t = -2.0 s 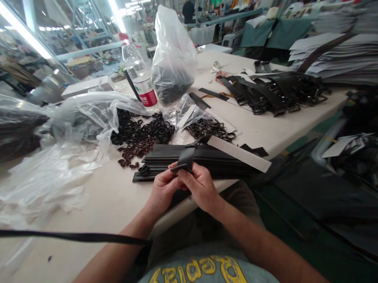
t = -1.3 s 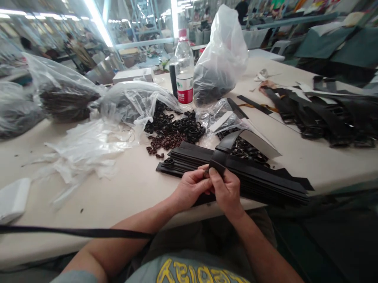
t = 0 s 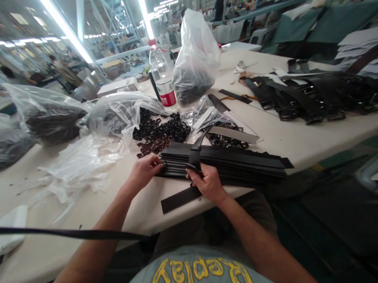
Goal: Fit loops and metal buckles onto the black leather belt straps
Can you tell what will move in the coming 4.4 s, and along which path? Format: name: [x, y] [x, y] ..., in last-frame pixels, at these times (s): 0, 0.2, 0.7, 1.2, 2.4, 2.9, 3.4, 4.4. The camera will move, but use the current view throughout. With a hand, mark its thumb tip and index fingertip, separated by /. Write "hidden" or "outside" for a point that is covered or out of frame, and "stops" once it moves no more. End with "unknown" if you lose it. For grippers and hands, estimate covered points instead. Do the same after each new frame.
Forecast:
small black belt loop: [162, 162] [175, 156] [187, 161] [187, 163] [194, 170] [195, 171] [198, 169] [194, 168]
left hand: [163, 165]/[161, 167] [175, 161]/[174, 157] [185, 160]/[187, 161] [187, 162]/[186, 161] [192, 174]/[194, 166] [195, 173]/[196, 167] [193, 172]/[199, 167] [189, 169]/[192, 166]

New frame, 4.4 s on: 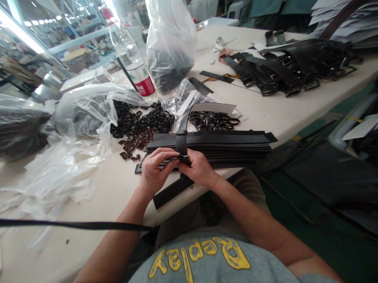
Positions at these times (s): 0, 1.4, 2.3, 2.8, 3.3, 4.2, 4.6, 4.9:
black leather strap with metal buckle: [182, 132] [181, 133] [177, 131] [174, 131] [171, 134] [163, 134] stops
left hand: [176, 159]/[178, 156] [174, 158]/[174, 156] [175, 155]/[177, 159] [177, 156]/[172, 159] [177, 160]/[175, 150] [180, 161]/[172, 152] [180, 159]/[173, 147] [178, 158]/[175, 150]
right hand: [176, 163]/[177, 161] [175, 162]/[172, 159] [179, 160]/[175, 163] [179, 160]/[175, 162] [180, 164]/[179, 168] stops

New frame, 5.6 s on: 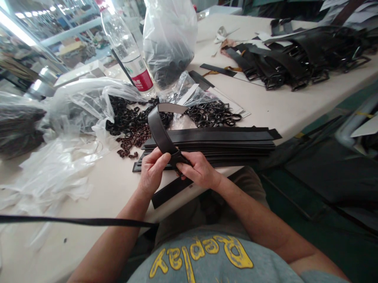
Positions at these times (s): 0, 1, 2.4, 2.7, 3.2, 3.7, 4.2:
left hand: [166, 153]/[172, 148] [169, 152]/[175, 148] [170, 153]/[173, 148] [169, 151]/[174, 149] [167, 150]/[170, 146] [175, 163]/[173, 150] [174, 160]/[172, 152]

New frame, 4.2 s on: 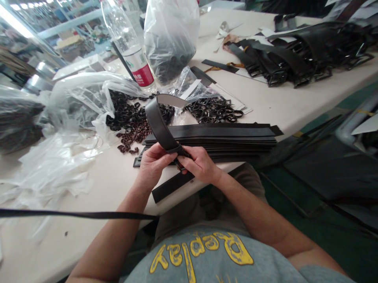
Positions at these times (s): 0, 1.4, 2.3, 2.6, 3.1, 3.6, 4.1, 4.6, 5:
left hand: [176, 155]/[174, 146] [177, 155]/[175, 147] [174, 151]/[177, 150] [174, 151]/[177, 148] [175, 150]/[177, 147] [175, 149]/[177, 147] [174, 149]/[176, 146] stops
right hand: [179, 157]/[178, 163] [178, 161]/[180, 165] [175, 163]/[168, 161] [175, 164]/[168, 161] [174, 165]/[171, 162] [174, 166]/[174, 164] [174, 164]/[175, 165] [175, 163]/[173, 163] [175, 164]/[175, 166]

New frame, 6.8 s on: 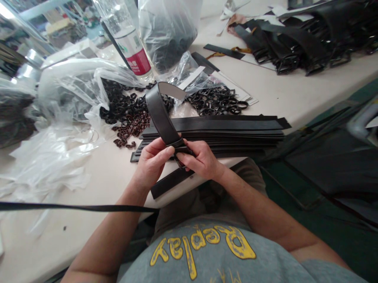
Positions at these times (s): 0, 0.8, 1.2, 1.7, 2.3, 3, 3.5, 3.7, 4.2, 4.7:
black leather strap with metal buckle: [159, 116] [157, 116] [157, 117] [155, 118] [149, 121] [146, 120] [147, 121] [148, 120] [151, 117] [151, 116]
small black belt loop: [178, 147] [177, 147] [177, 149] [175, 152] [170, 149] stops
left hand: [174, 149]/[175, 137] [173, 146]/[176, 140] [175, 149]/[176, 142] [182, 154]/[177, 146] [178, 150]/[172, 146] [174, 149]/[171, 146] [179, 148]/[171, 146] [178, 148]/[172, 145] [167, 145]/[173, 141] [164, 145]/[172, 140]
right hand: [178, 155]/[182, 161] [175, 155]/[176, 161] [172, 157]/[174, 160] [172, 157]/[173, 160] [170, 162]/[171, 158] [170, 159]/[178, 167] [169, 160]/[176, 165] [169, 160]/[175, 164] stops

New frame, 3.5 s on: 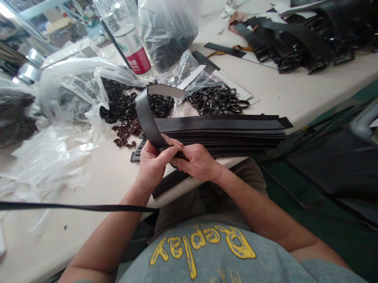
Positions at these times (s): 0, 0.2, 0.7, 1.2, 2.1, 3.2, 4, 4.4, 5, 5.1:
black leather strap with metal buckle: [146, 120] [147, 120] [151, 116] [150, 115] [154, 115] [151, 115] [149, 115] [144, 121] [155, 111] [159, 110]
small black belt loop: [171, 149] [171, 149] [171, 147] [169, 148] [174, 149] [170, 147] [173, 142] [159, 134] [169, 140] [171, 141]
left hand: [178, 148]/[170, 146] [178, 148]/[171, 145] [167, 145]/[172, 141] [163, 145]/[171, 140] [170, 148]/[176, 142] [164, 136]/[174, 141] [173, 142]/[169, 133] [158, 133]/[156, 129] [172, 141]/[169, 137] [174, 142]/[171, 138]

